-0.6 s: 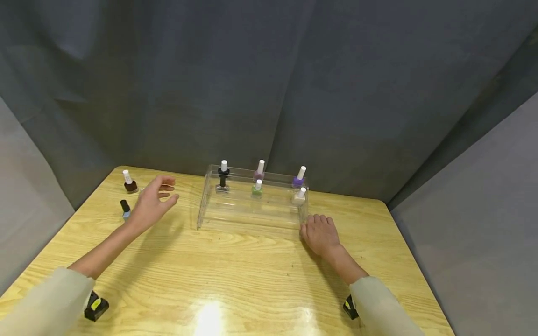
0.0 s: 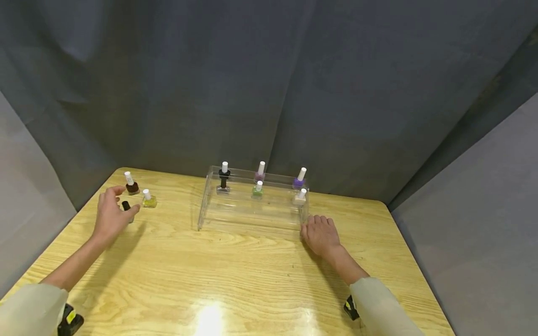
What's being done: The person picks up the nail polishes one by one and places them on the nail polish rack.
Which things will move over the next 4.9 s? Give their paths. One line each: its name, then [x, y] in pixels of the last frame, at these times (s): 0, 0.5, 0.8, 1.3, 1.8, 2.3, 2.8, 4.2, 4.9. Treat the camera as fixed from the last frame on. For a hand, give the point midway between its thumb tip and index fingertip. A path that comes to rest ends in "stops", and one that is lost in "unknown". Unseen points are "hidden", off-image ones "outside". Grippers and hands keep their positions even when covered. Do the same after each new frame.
blue nail polish with black cap: [128, 212] [128, 212] [129, 212] [132, 212] [139, 209] [169, 201] [197, 195] [221, 202] [220, 202]
left hand: [142, 197] [143, 206] [145, 206] [148, 207] [152, 205] [182, 198] [208, 193] [231, 201] [231, 201]

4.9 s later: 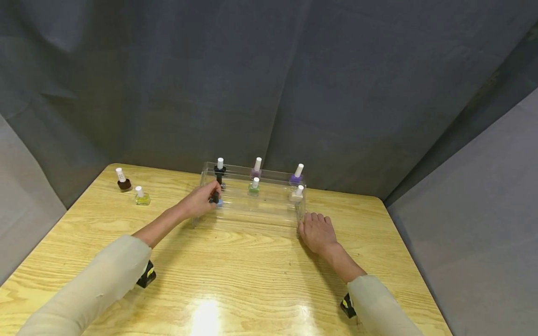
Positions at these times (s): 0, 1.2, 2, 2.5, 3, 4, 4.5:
yellow nail polish with white cap: [141, 196] [141, 196] [143, 198] [147, 198] [159, 192] [198, 185] [228, 190]
left hand: [227, 199] [157, 186] [160, 195] [162, 194] [169, 190] [209, 183] [237, 189]

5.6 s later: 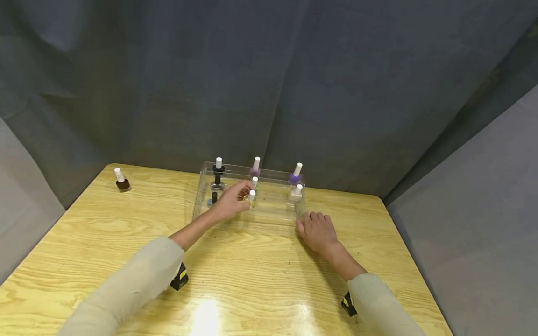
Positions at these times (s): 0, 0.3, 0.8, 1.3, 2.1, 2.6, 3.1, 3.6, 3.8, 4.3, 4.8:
left hand: [260, 198] [261, 201] [261, 203] [260, 203] [225, 194] [153, 185] [130, 178] [132, 179] [132, 178] [135, 178] [140, 181]

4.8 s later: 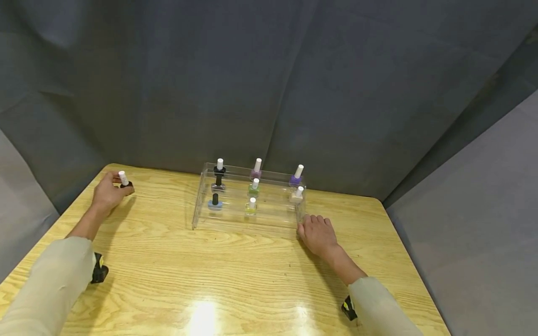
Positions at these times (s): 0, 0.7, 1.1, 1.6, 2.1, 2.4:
dark red nail polish with white cap: [125, 182] [132, 187] [143, 184] [169, 181] [201, 183] [219, 184]
left hand: [140, 181] [146, 186] [156, 183] [180, 177] [213, 179] [230, 180]

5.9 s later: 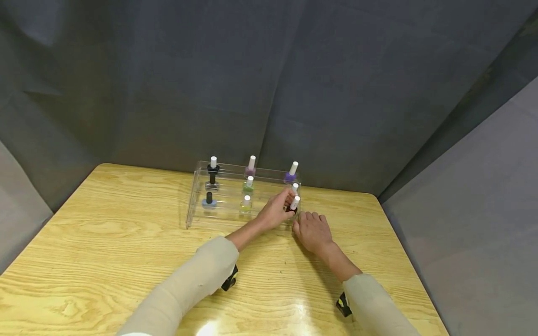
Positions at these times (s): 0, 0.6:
left hand: [302, 204] [292, 208]

